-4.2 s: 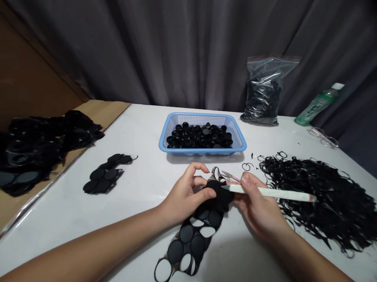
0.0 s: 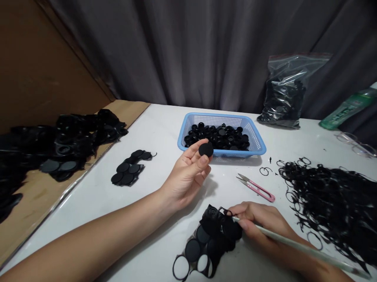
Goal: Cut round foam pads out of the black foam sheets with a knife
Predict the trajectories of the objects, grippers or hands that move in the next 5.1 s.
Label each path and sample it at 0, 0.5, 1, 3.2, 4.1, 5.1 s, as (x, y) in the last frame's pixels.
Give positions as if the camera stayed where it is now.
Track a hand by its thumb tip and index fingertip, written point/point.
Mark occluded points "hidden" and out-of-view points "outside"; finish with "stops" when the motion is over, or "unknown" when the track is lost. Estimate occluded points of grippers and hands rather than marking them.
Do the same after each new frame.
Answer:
white craft knife: (296, 245) (261, 199) (297, 211) (334, 262) (335, 271) (247, 198)
pink thread snips: (256, 188) (250, 184) (270, 176) (281, 218) (277, 220) (247, 181)
round black foam pad: (206, 150) (209, 160) (223, 177) (235, 195) (231, 191) hidden
left hand: (210, 156)/(204, 142) (218, 165)/(210, 155) (232, 185)/(221, 174) (245, 208)/(233, 196) (221, 182)/(233, 193) (213, 244)/(234, 232)
right hand: (242, 224)/(239, 234) (255, 180)/(252, 175) (266, 181)/(264, 179) (301, 235)/(271, 228) (304, 246)/(268, 233) (250, 186)/(247, 171)

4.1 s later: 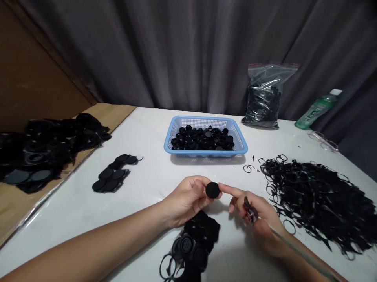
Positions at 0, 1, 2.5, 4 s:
white craft knife: (292, 247) (233, 196) (268, 195) (271, 213)
pink thread snips: (250, 211) (233, 180) (237, 177) (237, 177)
black foam sheet with round pads: (194, 244) (196, 247) (205, 212) (205, 223)
left hand: (202, 182)/(216, 192) (198, 242)/(219, 228) (216, 190)/(208, 203) (215, 200)/(220, 221)
right hand: (267, 229)/(246, 224) (235, 185)/(233, 171) (238, 189)/(239, 198) (235, 186)/(230, 187)

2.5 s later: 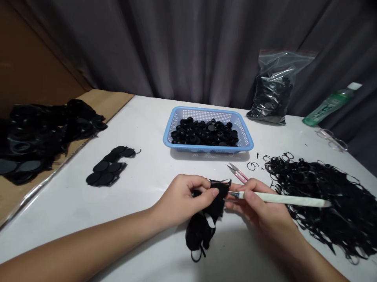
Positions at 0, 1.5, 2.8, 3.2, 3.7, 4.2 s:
white craft knife: (278, 199) (278, 216) (269, 230) (266, 231) (267, 231) (269, 210)
black foam sheet with round pads: (207, 215) (206, 227) (201, 223) (201, 224) (200, 226) (205, 232)
round black foam pad: hidden (218, 209) (188, 163) (197, 165) (196, 171) (202, 179)
left hand: (219, 190)/(210, 203) (219, 204)/(223, 226) (203, 167)/(206, 160) (209, 176)/(206, 159) (211, 186)/(207, 166) (207, 182)/(219, 166)
right hand: (244, 190)/(243, 199) (239, 185)/(233, 186) (219, 241)/(221, 244) (220, 237)/(219, 243) (220, 238)/(221, 244) (249, 176)/(239, 166)

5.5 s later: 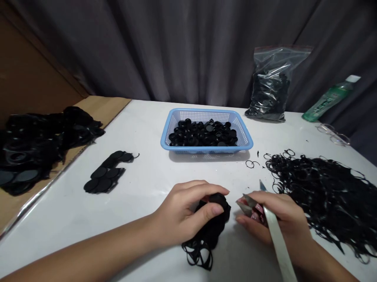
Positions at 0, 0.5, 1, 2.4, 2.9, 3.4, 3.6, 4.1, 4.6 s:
white craft knife: (277, 238) (274, 247) (273, 257) (246, 211) (251, 222) (277, 248) (277, 249) (277, 248) (288, 245)
pink thread snips: (254, 210) (249, 219) (249, 222) (235, 182) (237, 181) (246, 220) (245, 218) (244, 219) (255, 208)
round black foam pad: (217, 201) (222, 209) (225, 214) (215, 201) (211, 201) (223, 209) (224, 211) (224, 210) (222, 206)
left hand: (220, 206)/(230, 194) (223, 211)/(236, 206) (225, 215)/(241, 214) (227, 220)/(213, 216) (221, 223)/(215, 211) (226, 217)/(236, 205) (225, 218)/(237, 208) (222, 215)/(237, 206) (224, 213)/(231, 204)
right hand: (237, 220)/(239, 209) (240, 226)/(243, 224) (245, 228)/(246, 222) (234, 185)/(231, 172) (235, 185)/(229, 175) (245, 230)/(241, 223) (244, 223)/(246, 227) (242, 227)/(246, 229) (253, 212)/(247, 215)

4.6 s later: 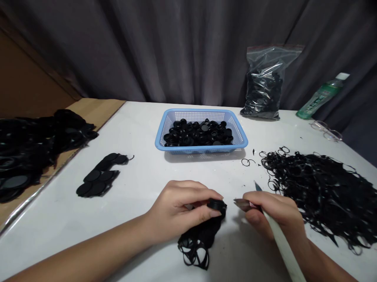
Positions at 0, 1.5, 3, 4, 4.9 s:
white craft knife: (280, 240) (284, 238) (275, 243) (238, 206) (244, 208)
pink thread snips: (247, 206) (265, 203) (259, 223) (231, 181) (232, 179)
black foam sheet with round pads: (200, 236) (200, 236) (200, 236) (203, 226) (208, 221)
round black foam pad: (216, 205) (219, 209) (229, 218) hidden hidden
left hand: (219, 212)/(225, 203) (226, 210)/(217, 210) (226, 232)/(232, 230) (179, 247)/(208, 230) (199, 233)/(212, 218)
right hand: (246, 210)/(242, 213) (254, 223)/(244, 208) (227, 235)/(232, 218) (231, 184)/(226, 177) (231, 182)/(230, 168)

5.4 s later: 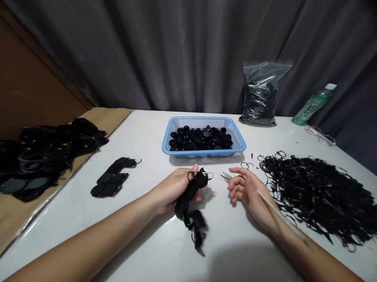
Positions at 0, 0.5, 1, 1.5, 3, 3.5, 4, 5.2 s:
white craft knife: (279, 215) (274, 195) (262, 192) (271, 196) (263, 212) (275, 205) (271, 207) (239, 204)
black foam sheet with round pads: (191, 204) (195, 214) (199, 213) (202, 214) (206, 218) (204, 219) (201, 219) (204, 216)
round black foam pad: hidden hidden hidden hidden (209, 185) (198, 171) (198, 171) (200, 188)
left hand: (203, 163)/(204, 182) (213, 194)/(210, 176) (214, 185)/(203, 163) (215, 187)/(202, 162) (202, 186)/(211, 189) (200, 176)/(197, 168) (199, 177)/(196, 173) (196, 189)/(200, 191)
right hand: (246, 174)/(231, 171) (245, 170)/(236, 177) (232, 183)/(232, 194) (232, 188)/(239, 198) (232, 188)/(232, 196) (234, 186)/(237, 198) (234, 193)/(235, 206) (235, 188)/(235, 180)

